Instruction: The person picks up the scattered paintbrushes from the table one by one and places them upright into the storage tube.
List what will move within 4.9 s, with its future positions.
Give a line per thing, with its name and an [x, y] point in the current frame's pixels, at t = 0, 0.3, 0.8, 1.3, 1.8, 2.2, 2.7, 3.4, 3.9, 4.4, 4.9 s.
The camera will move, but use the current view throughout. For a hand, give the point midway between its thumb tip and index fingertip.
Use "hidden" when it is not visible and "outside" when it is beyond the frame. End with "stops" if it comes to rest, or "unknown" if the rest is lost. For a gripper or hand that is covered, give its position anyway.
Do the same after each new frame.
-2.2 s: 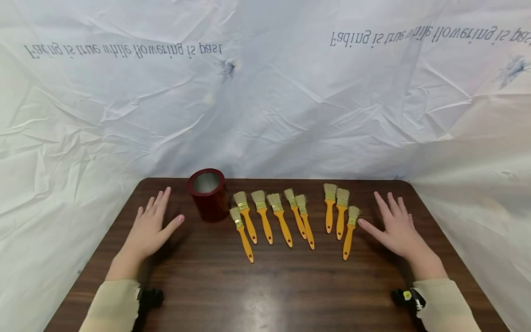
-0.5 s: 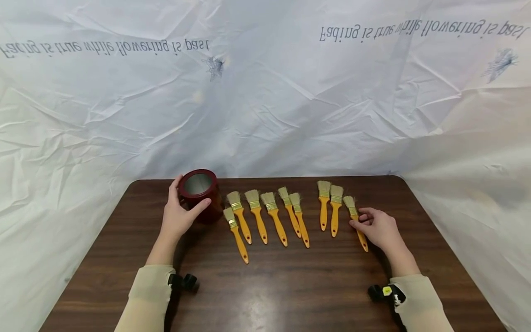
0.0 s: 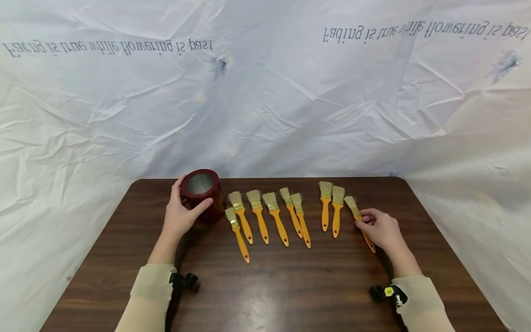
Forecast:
narrow yellow-handled paintbrush: [360, 224] [361, 221] [347, 202] [288, 157] [228, 151] [211, 178] [206, 184] [199, 188] stops
right hand: [362, 220] [362, 216] [349, 195] [286, 156] [227, 149] [208, 176] [213, 177] [231, 170] [279, 170] [333, 189] [344, 200]

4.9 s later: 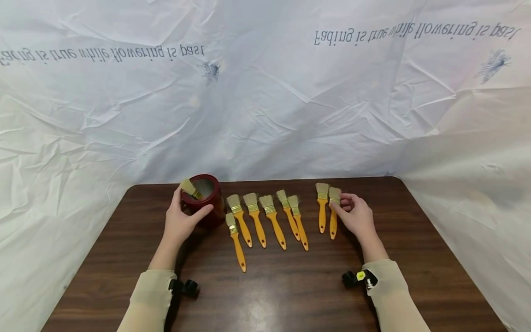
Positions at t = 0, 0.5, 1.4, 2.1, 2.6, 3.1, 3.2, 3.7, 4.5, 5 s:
wide yellow-handled paintbrush: [334, 213] [339, 214] [347, 214] [345, 206] [339, 201] [316, 182] [308, 174] [253, 150] [208, 179] [201, 186]
right hand: [340, 201] [341, 207] [347, 208] [347, 200] [341, 193] [320, 175] [311, 169] [250, 146] [206, 174] [207, 181]

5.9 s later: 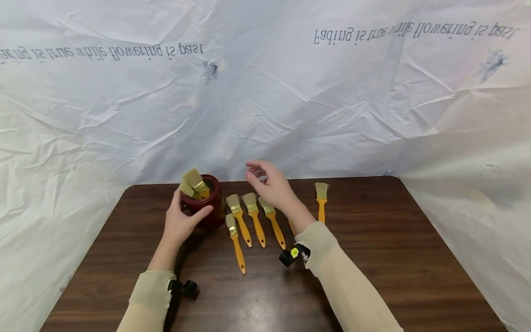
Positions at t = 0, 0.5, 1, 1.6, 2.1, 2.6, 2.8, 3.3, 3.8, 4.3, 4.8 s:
wide yellow-handled paintbrush: [322, 207] [322, 207] [322, 207] [322, 205] [322, 206] [326, 207] [326, 208] [327, 207] [325, 202] [323, 196] [316, 191]
right hand: [246, 170] [287, 173] [319, 189] [324, 198] [326, 202] [327, 203] [326, 203] [327, 204] [325, 199] [325, 191] [317, 187]

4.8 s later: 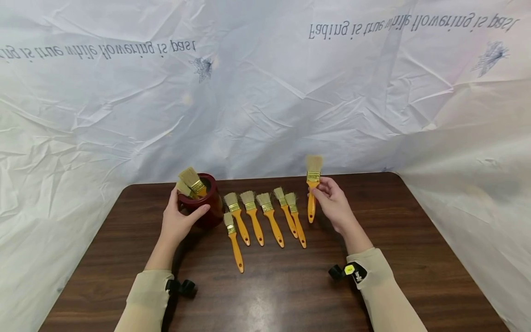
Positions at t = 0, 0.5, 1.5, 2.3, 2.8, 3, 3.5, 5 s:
wide yellow-handled paintbrush: [313, 189] [300, 183] [202, 160] [196, 188] [195, 189] stops
right hand: [315, 185] [301, 178] [202, 155] [202, 188] [206, 186] [202, 191] [210, 183] [299, 211]

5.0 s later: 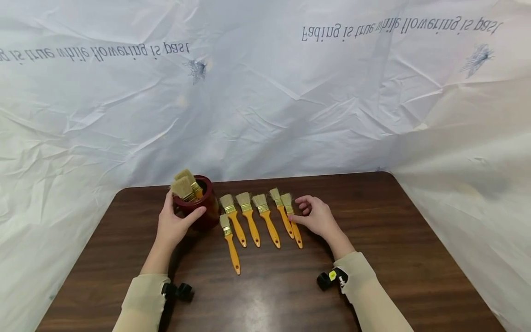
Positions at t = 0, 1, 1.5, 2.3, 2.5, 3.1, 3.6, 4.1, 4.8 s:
yellow-handled paintbrush: [293, 220] [304, 211] [299, 198] [214, 153] [201, 159] [198, 181] stops
right hand: [294, 212] [302, 208] [298, 195] [215, 148] [201, 153] [200, 184] [208, 181] [235, 174] [277, 192]

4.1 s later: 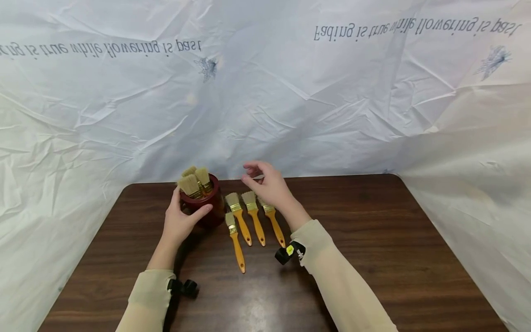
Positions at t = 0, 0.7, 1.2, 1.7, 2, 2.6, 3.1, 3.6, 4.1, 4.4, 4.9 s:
narrow yellow-handled paintbrush: [289, 210] [289, 210] [291, 213] [294, 209] [295, 210] [297, 201] [300, 194] [292, 189] [258, 156] [226, 145] [200, 175]
right hand: [243, 173] [284, 191] [289, 204] [292, 209] [292, 210] [294, 199] [295, 192] [287, 183] [253, 152] [225, 144] [202, 175]

